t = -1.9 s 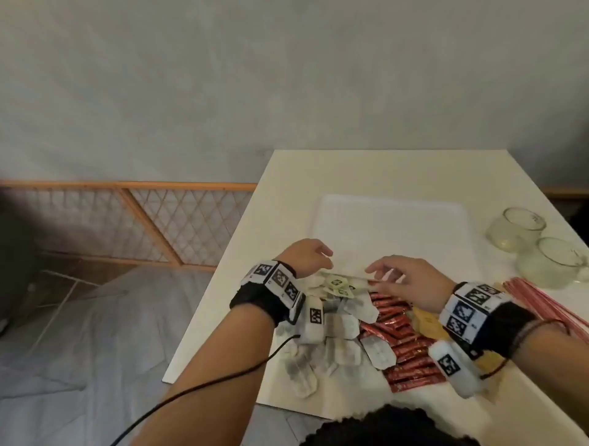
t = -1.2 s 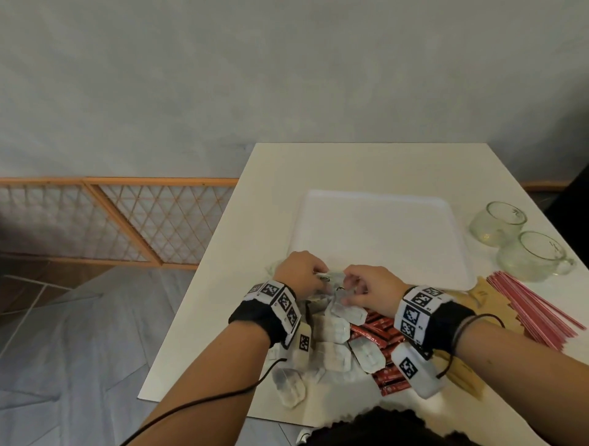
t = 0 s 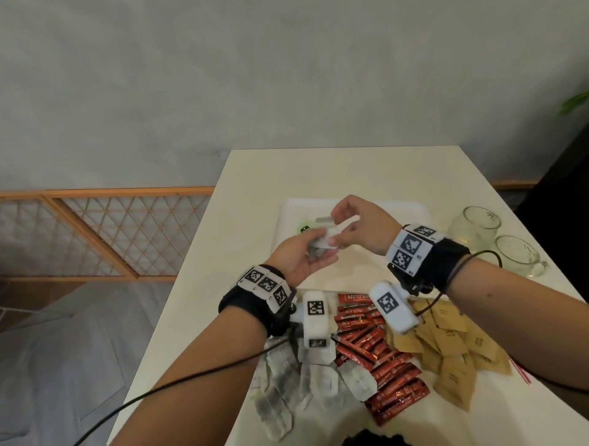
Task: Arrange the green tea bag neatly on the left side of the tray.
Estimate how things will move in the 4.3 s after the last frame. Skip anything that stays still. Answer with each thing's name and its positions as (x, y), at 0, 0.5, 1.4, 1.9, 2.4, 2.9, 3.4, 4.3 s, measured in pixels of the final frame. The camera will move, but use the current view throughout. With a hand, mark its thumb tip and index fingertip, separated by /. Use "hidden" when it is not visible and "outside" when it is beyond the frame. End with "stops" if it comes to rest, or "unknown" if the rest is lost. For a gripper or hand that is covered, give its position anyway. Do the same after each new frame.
green-tagged tea bag: hidden hidden hidden (322, 231) (327, 235) (314, 211) (302, 198) hidden
green-tagged tea bag: hidden hidden (270, 198) (294, 215) (316, 228) (295, 213) (281, 213) (316, 189)
left hand: (327, 232)/(330, 235) (316, 212)/(321, 215) (277, 197)/(277, 202) (300, 219)/(300, 220) (321, 233)/(316, 230) (305, 211)/(303, 213) (280, 205)/(287, 207) (310, 176)/(315, 182)
right hand: (328, 242)/(332, 217) (327, 215)/(327, 212) (295, 194)/(295, 193) (309, 214)/(313, 209) (330, 242)/(328, 227) (314, 204)/(315, 203) (304, 189)/(301, 188) (319, 176)/(324, 182)

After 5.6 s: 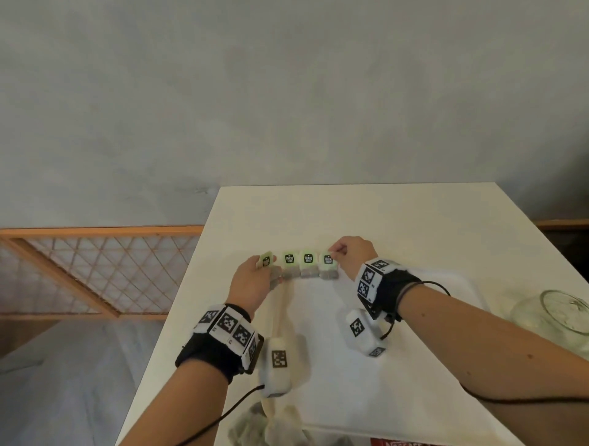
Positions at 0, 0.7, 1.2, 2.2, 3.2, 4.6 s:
green-tagged tea bag: (267, 264) (326, 269) (323, 311) hidden (294, 273) (294, 273)
green-tagged tea bag: hidden hidden hidden (288, 268) (315, 290) (314, 275)
left hand: (272, 273)/(278, 265) (321, 269)/(325, 273) (266, 257)/(264, 264) (278, 258)/(282, 252) (298, 290)/(303, 284) (295, 416)/(282, 376)
right hand: (333, 254)/(330, 254) (324, 254)/(325, 255) (323, 298)/(321, 296) (290, 254)/(292, 254) (322, 276)/(322, 279) (354, 410)/(349, 409)

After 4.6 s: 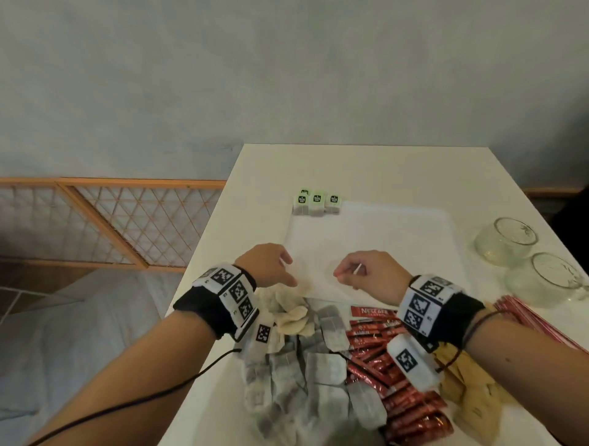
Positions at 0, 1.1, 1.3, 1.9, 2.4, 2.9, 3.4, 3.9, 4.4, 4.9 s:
green-tagged tea bag: hidden (313, 296) (323, 274) (344, 241) (343, 231) (332, 207) (339, 210) (342, 202) stops
green-tagged tea bag: hidden hidden hidden hidden hidden hidden hidden (333, 224) (341, 230) (317, 220)
green-tagged tea bag: hidden hidden hidden hidden hidden hidden hidden hidden (328, 226) (289, 206)
green-tagged tea bag: hidden hidden hidden hidden hidden hidden hidden hidden (317, 221) (277, 198)
left hand: (298, 282)/(290, 262) (304, 293)/(295, 304) (318, 278)/(308, 284) (345, 237)/(347, 248) (333, 226)/(333, 235) (296, 210)/(297, 221) (302, 218)/(299, 224) (342, 222)/(334, 213) (331, 232)/(331, 219) (285, 207)/(287, 195)
right hand: (339, 277)/(336, 277) (360, 305)/(367, 311) (354, 291)/(362, 296) (357, 239)/(349, 243) (347, 221)/(344, 219) (338, 198)/(339, 201) (339, 196)/(340, 197) (337, 215)/(336, 212) (343, 229)/(340, 219) (320, 216)/(318, 213)

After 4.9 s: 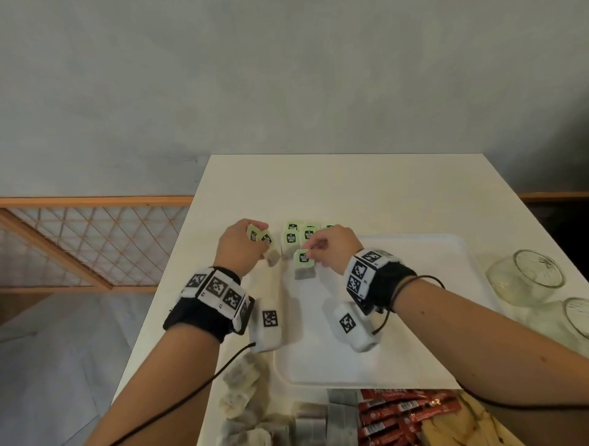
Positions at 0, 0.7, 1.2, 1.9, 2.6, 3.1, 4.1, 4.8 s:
green-tagged tea bag: (304, 263) (298, 254) (294, 247) (294, 247) (294, 247) (294, 247) (294, 247) hidden
green-tagged tea bag: (268, 245) (311, 255) (333, 265) (322, 259) (315, 251) (311, 245) stops
green-tagged tea bag: (253, 235) (290, 247) (309, 261) (275, 250) (305, 254) (343, 268) (339, 280) (331, 247)
green-tagged tea bag: hidden hidden hidden hidden hidden (303, 265) hidden (290, 259)
left hand: (263, 245)/(265, 229) (307, 254)/(309, 237) (324, 268)/(322, 271) (284, 247)/(293, 245) (310, 253)/(309, 255) (316, 269)/(317, 270) (293, 260)/(308, 261) (290, 247)/(292, 256)
right hand: (307, 253)/(305, 250) (314, 249)/(314, 245) (338, 257)/(339, 256) (328, 253)/(328, 250) (314, 246)/(312, 243) (351, 258)/(349, 261) (345, 268)/(342, 268) (330, 231)/(332, 224)

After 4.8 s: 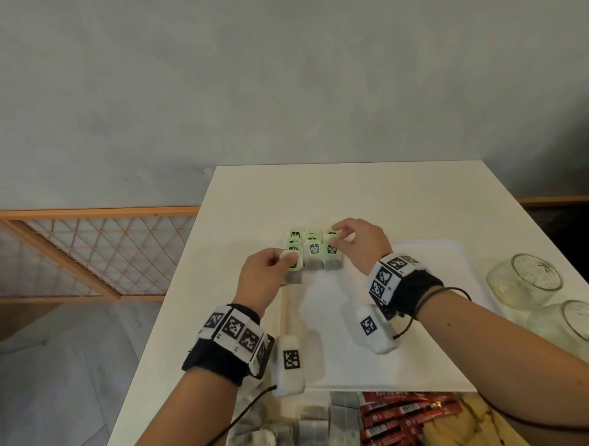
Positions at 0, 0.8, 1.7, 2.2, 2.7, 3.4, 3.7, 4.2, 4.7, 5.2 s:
green-tagged tea bag: (293, 265) (301, 276) (293, 262) stops
green-tagged tea bag: hidden hidden hidden hidden hidden hidden hidden (370, 348) (339, 306) (322, 268)
left hand: (293, 253)/(294, 263) (287, 275)/(283, 273) (318, 331)/(313, 321) (315, 433)/(316, 415) (372, 421)/(354, 394) (349, 395)/(346, 368) (361, 404)/(373, 397) (355, 360)/(348, 348) (340, 316)/(344, 331) (290, 268)/(295, 278)
right hand: (331, 238)/(332, 231) (305, 269)/(306, 268) (322, 353)/(319, 341) (353, 427)/(347, 412) (363, 424)/(372, 421) (383, 435)/(376, 427) (390, 398)/(393, 397) (384, 336)/(375, 329) (357, 299)/(349, 304) (329, 254)/(329, 256)

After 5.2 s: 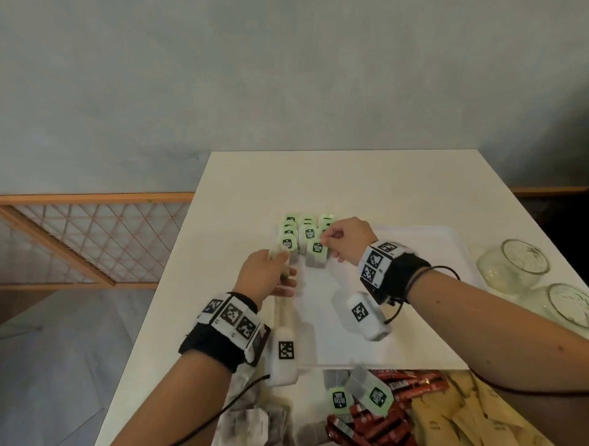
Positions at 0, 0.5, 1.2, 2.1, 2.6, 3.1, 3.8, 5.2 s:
green-tagged tea bag: hidden (287, 243) (324, 258) (336, 261) (326, 246) stops
green-tagged tea bag: hidden hidden hidden (289, 251) (284, 250) (312, 256) (292, 268) hidden
left hand: (285, 251)/(290, 262) (280, 248)/(290, 249) (338, 269)/(335, 274) (289, 248)/(299, 251) (282, 244)/(283, 241) (303, 243)/(299, 236) (289, 261)/(289, 265) (293, 263)/(302, 252)
right hand: (323, 239)/(323, 241) (311, 225)/(311, 225) (330, 247)/(341, 255) (342, 250)/(344, 253) (330, 234)/(331, 231) (319, 244)/(324, 250) (326, 260)/(324, 265) (336, 273)/(347, 272)

